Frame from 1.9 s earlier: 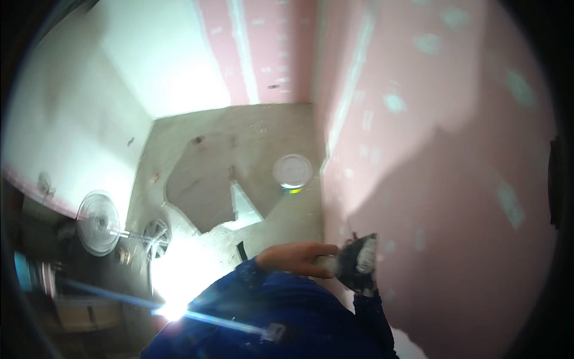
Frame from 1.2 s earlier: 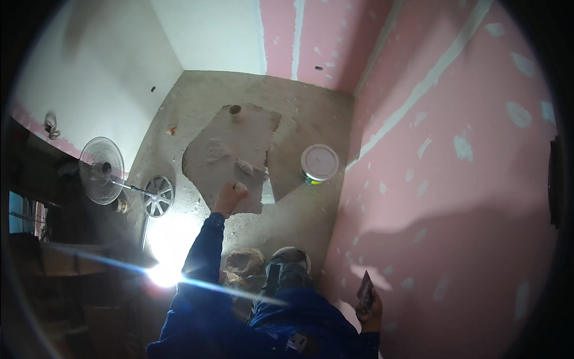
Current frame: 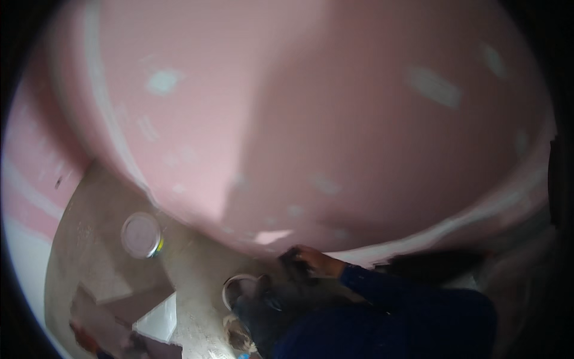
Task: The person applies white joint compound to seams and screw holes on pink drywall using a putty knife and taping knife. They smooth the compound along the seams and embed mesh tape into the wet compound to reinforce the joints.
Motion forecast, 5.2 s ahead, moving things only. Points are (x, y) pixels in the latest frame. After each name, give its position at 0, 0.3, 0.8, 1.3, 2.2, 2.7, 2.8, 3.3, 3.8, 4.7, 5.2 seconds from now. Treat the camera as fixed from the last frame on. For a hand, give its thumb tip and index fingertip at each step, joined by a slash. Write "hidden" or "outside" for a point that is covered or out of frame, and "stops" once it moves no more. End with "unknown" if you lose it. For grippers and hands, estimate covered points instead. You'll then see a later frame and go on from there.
dark metal putty knife: (294, 267) (300, 264) (359, 288) (392, 300) (404, 305) (412, 295) (413, 294) (423, 292) (436, 296) (448, 285) (528, 273)
roll of white mesh tape: (125, 292) (140, 277) (365, 258) (420, 253) (435, 252) (456, 249) (455, 249) (458, 245) (454, 250) (480, 241) (491, 246)
left hand: (78, 316)/(63, 311) (139, 286)/(127, 281) (326, 271)/(329, 256) (373, 240)/(382, 251) (389, 240)/(398, 251) (407, 247)/(415, 256) (405, 245)/(412, 254) (406, 271)/(411, 255) (414, 256)/(408, 242) (439, 245)/(440, 227) (452, 249)/(454, 230)
right hand: (295, 256)/(286, 253) (302, 246)/(289, 255) (365, 260)/(349, 252) (395, 279)/(393, 256) (404, 267)/(410, 250) (408, 269)/(417, 260) (409, 268)/(418, 261) (425, 259)/(427, 256) (437, 259)/(436, 253) (452, 248)/(445, 240) (540, 229)/(538, 228)

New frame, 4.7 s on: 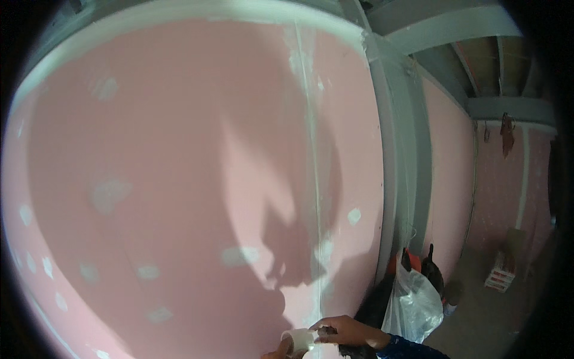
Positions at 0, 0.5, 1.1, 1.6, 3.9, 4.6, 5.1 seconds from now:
dark metal putty knife: (356, 350) (393, 294) (428, 100) (328, 55) hidden hidden hidden
roll of white mesh tape: (297, 341) (314, 332) hidden hidden (366, 300) (351, 315) (334, 331)
left hand: (302, 348)/(295, 336) (317, 340)/(310, 325) (318, 351)/(315, 342) (319, 347)/(317, 342) (339, 142)/(346, 125) (318, 136)/(320, 121) (308, 142)/(317, 128)
right hand: (315, 339)/(315, 333) (352, 259)/(354, 256) (395, 53)/(397, 57) (306, 30)/(311, 28) (297, 13)/(299, 11) stops

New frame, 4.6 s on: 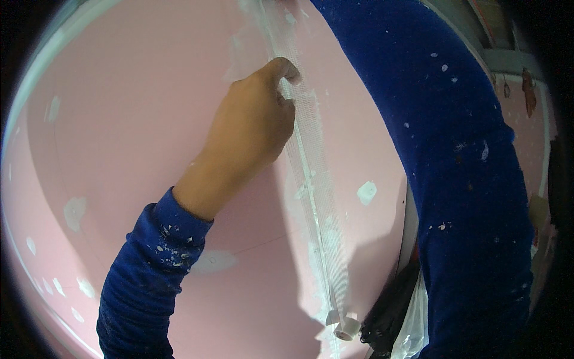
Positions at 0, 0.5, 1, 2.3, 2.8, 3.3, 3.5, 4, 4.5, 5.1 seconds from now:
dark metal putty knife: hidden hidden hidden (392, 161) hidden hidden hidden outside outside outside
roll of white mesh tape: (347, 328) (333, 336) (339, 333) (339, 333) (339, 333) (339, 333) (339, 333) (326, 333) (338, 340) outside
left hand: (287, 98)/(288, 77) (275, 110)/(286, 88) (292, 123)/(289, 72) outside outside (280, 42)/(283, 12) (317, 151)/(316, 104) (313, 267)/(319, 227) (318, 263)/(322, 226) (307, 259)/(319, 223)
right hand: outside outside outside (323, 105)/(317, 77) (504, 210)/(503, 185) (497, 301)/(502, 282) (424, 346)/(425, 330) (327, 347)/(334, 331) (335, 351)/(338, 346) outside

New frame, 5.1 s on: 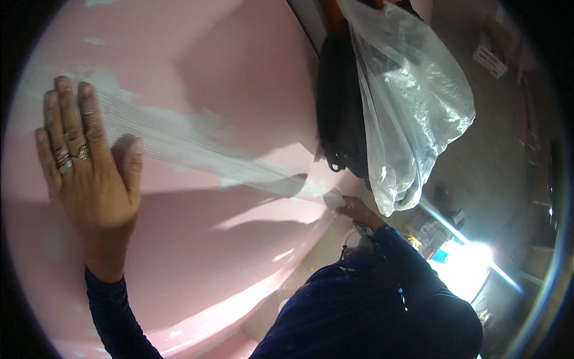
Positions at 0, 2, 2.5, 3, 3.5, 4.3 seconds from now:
dark metal putty knife: (366, 233) (329, 224) (346, 216) (353, 208) (357, 210) (359, 208)
right hand: (336, 211)/(336, 200) (329, 199)/(334, 200) (330, 202)/(332, 199) (333, 200)/(333, 201) (331, 202)/(330, 200) (339, 199)/(347, 202)

